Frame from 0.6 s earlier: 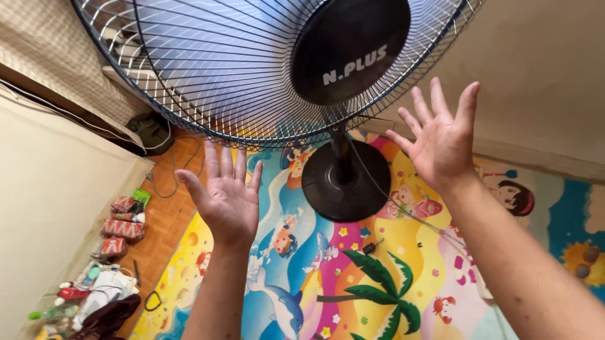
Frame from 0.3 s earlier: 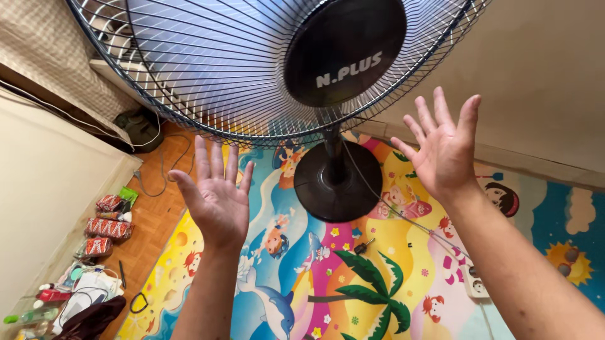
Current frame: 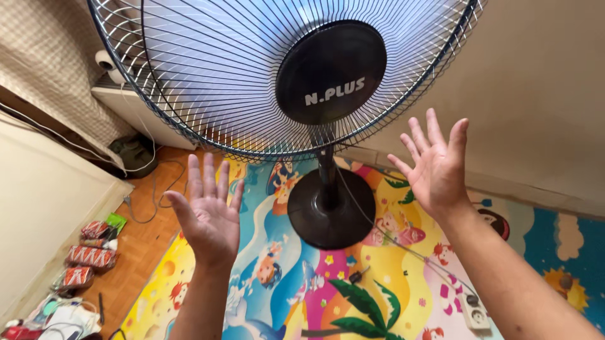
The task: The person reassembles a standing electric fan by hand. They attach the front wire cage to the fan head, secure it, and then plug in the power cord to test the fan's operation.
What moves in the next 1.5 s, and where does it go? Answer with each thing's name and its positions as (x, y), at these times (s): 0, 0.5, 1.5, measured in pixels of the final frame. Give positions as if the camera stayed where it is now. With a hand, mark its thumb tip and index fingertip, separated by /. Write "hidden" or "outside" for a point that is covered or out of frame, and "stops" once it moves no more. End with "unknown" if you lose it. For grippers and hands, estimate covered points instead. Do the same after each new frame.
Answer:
left hand: (163, 195)/(194, 153) (154, 187)/(190, 144) (132, 174)/(171, 141)
right hand: (470, 123)/(428, 109) (466, 121)/(435, 103) (467, 119)/(440, 94)

